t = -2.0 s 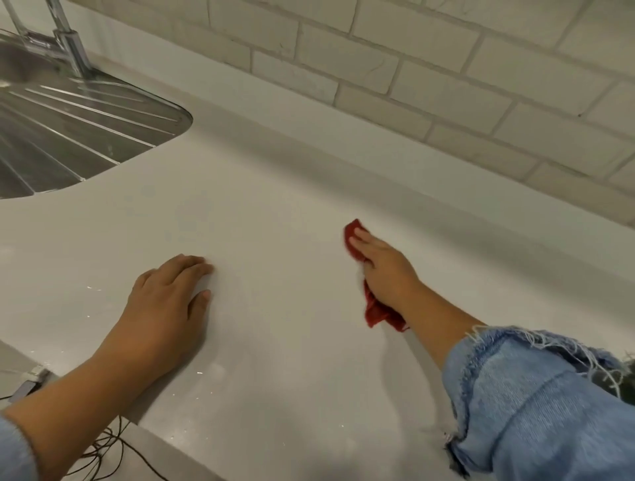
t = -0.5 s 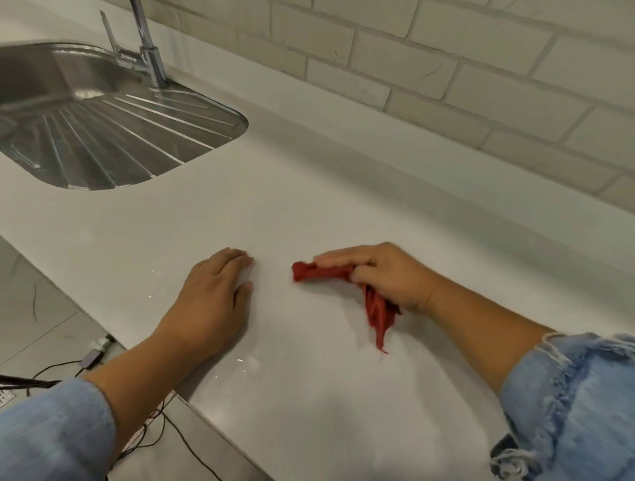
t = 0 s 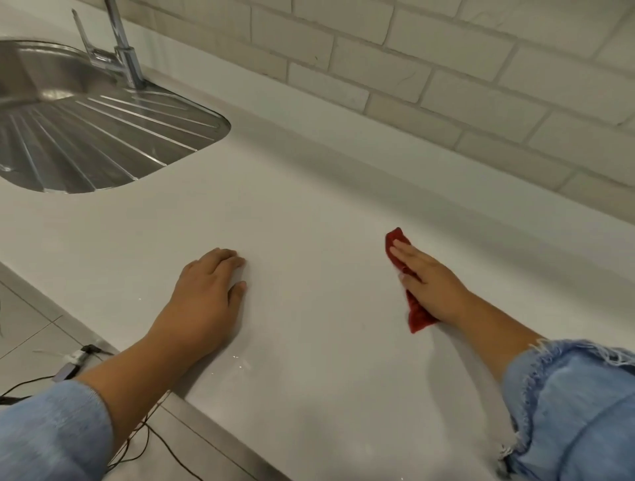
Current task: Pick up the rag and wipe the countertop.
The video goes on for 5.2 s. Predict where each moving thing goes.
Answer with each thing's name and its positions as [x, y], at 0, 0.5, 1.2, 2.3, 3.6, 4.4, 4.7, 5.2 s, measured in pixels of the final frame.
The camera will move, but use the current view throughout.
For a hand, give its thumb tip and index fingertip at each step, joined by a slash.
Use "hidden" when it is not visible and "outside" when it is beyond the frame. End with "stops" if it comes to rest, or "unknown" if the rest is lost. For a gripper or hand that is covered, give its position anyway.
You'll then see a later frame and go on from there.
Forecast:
red rag: [408, 280] [466, 321] [383, 401] [434, 442] [374, 401] [174, 284] [168, 293] [129, 221]
left hand: [240, 282]/[238, 264] [239, 283]/[237, 264] [237, 282]/[240, 262] [322, 397]/[327, 358] [401, 423]/[398, 374] [192, 296]/[209, 265] [179, 308]/[206, 280] [139, 220]/[150, 211]
right hand: [403, 273]/[392, 245] [453, 306]/[423, 279] [392, 381]/[361, 339] [412, 433]/[430, 380] outside/[570, 470] [506, 454]/[505, 419] [364, 336]/[361, 311] [333, 301]/[335, 280]

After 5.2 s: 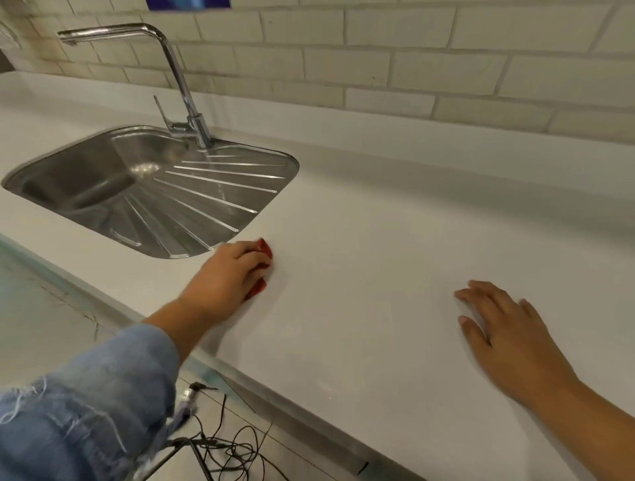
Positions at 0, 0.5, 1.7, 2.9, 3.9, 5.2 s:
red rag: [252, 273] [297, 305] [286, 224] [475, 244] [330, 208] [167, 269]
left hand: [261, 270]/[266, 259] [306, 319]/[319, 304] [299, 226]/[298, 220] [485, 252]/[488, 239] [335, 217]/[335, 209] [178, 258]/[194, 248]
right hand: [468, 321]/[459, 297] [468, 320]/[457, 297] [469, 318]/[458, 295] [514, 282]/[519, 265] [514, 283]/[517, 266] unknown

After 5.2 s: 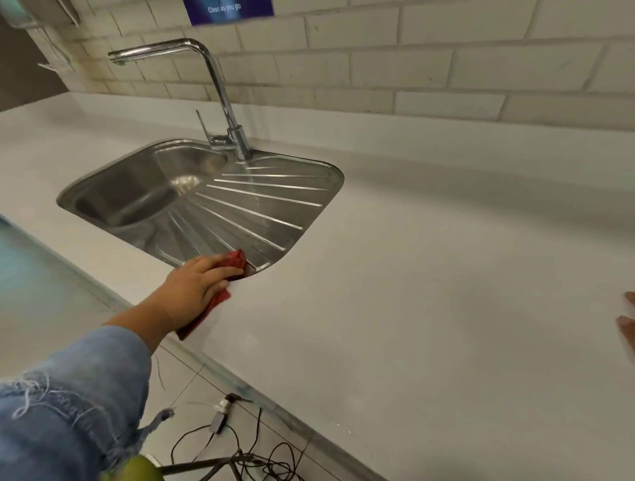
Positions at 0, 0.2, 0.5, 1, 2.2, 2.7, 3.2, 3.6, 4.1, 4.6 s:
red rag: [214, 293] [225, 268] [235, 261] [245, 248] [540, 445] outside [399, 395] [600, 479] outside hidden
left hand: [225, 281]/[240, 269] [235, 264]/[233, 253] [236, 244]/[229, 244] [262, 234]/[246, 236] outside/[566, 455] outside [416, 429]/[407, 384] outside/[607, 433] outside outside

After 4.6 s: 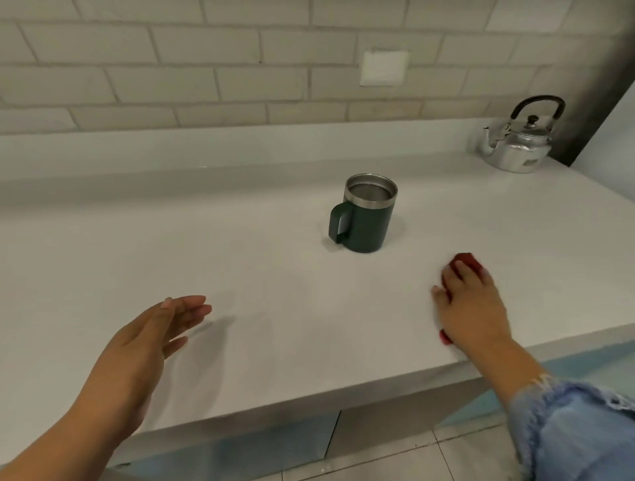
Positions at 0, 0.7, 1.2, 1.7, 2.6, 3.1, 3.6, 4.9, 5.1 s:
red rag: [459, 288] [363, 285] [432, 273] [479, 262] [425, 187] [385, 176] [428, 235] [280, 256] [236, 276]
left hand: [163, 302]/[201, 302] [197, 317]/[219, 311] [184, 275]/[204, 270] [268, 249]/[280, 245] [256, 307]/[237, 286] [316, 265]/[299, 240] [312, 263]/[291, 239] [183, 264]/[181, 250] [140, 272]/[140, 259]
right hand: [440, 283]/[450, 266] [351, 277]/[345, 263] [426, 265]/[424, 249] [469, 262]/[464, 246] [422, 182]/[412, 174] [378, 176]/[370, 168] [426, 242]/[403, 231] [268, 256]/[258, 236] [215, 282]/[207, 255]

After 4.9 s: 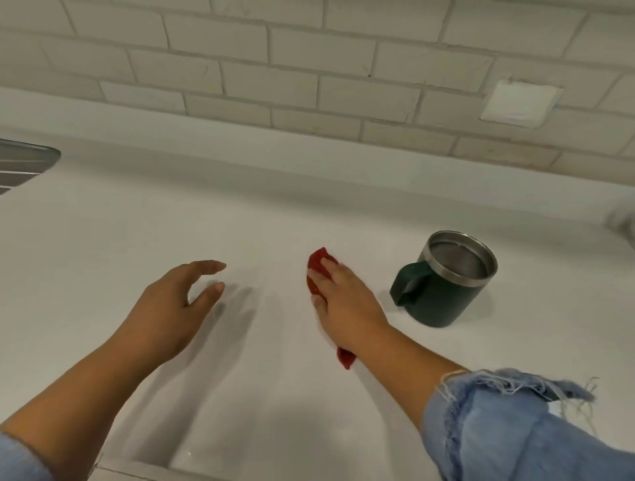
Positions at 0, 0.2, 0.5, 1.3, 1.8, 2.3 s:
red rag: [326, 296] [273, 305] [131, 419] [277, 268] [275, 232] [281, 199]
left hand: [220, 282]/[225, 264] [178, 277]/[184, 262] [145, 275]/[152, 262] [293, 280]/[289, 245] [277, 189]/[278, 190] [277, 167]/[269, 138]
right hand: [313, 292]/[310, 265] [248, 306]/[251, 272] [133, 469]/[95, 423] [289, 221]/[266, 223] [324, 201]/[325, 185] [322, 192]/[315, 183]

